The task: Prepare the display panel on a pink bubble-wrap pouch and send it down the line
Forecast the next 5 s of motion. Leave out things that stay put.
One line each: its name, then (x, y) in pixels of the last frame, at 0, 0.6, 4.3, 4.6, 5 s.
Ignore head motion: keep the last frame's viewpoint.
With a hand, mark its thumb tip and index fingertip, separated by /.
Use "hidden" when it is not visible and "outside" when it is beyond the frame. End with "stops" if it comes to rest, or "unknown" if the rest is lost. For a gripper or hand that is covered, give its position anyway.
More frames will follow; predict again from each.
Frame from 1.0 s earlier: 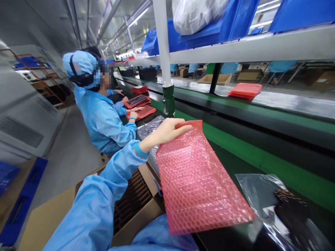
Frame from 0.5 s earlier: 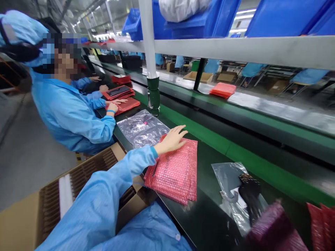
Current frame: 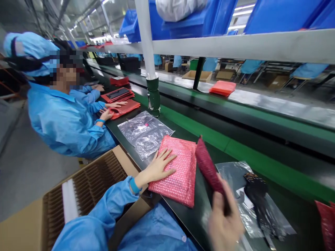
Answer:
pink bubble-wrap pouch: (209, 169) (174, 168) stops
curved black flex cable: hidden hidden hidden (275, 219) (197, 175)
left hand: (175, 170)/(176, 155) (160, 151)/(164, 148) (160, 174)/(161, 165) (164, 178)/(164, 166) (165, 183)/(166, 181)
right hand: (218, 195)/(220, 182) (164, 181)/(159, 170) unknown

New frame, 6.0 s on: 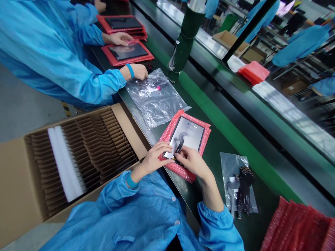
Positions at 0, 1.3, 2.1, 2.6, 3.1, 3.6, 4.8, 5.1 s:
right hand: (175, 154)/(178, 157) (176, 157)/(179, 157) (177, 162)/(183, 157) (178, 162)/(184, 157) (177, 158)/(182, 157) stops

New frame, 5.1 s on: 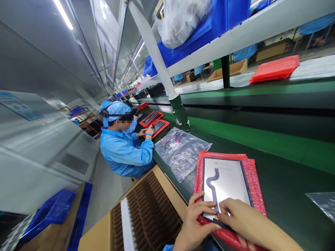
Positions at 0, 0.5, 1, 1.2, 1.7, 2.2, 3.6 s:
pink bubble-wrap pouch: (227, 194) (227, 194) (227, 194) (227, 194) (227, 194) (227, 194) (222, 200)
display panel: (226, 191) (226, 191) (226, 191) (226, 191) (226, 191) (226, 191) (222, 197)
left hand: (223, 232)/(216, 214) (224, 234)/(217, 214) (225, 234)/(217, 212) (225, 234)/(217, 212) (225, 233)/(217, 212) (224, 233)/(217, 212) (218, 227)/(202, 198)
right hand: (224, 214)/(223, 222) (223, 214)/(223, 222) (217, 214)/(224, 221) (216, 214)/(225, 222) (220, 213)/(225, 222) (222, 212)/(224, 221) (254, 207)/(255, 195)

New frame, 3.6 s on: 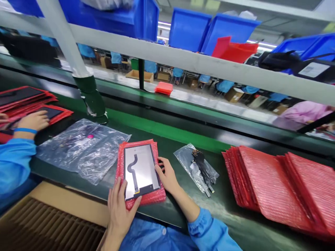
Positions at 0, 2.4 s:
pink bubble-wrap pouch: (142, 175) (184, 120)
pink bubble-wrap pouch: (140, 172) (176, 116)
display panel: (140, 170) (176, 115)
curved black flex cable: (131, 171) (170, 110)
left hand: (137, 194)/(125, 180) (168, 109)/(168, 110)
right hand: (157, 167)/(157, 160) (168, 173)/(165, 182)

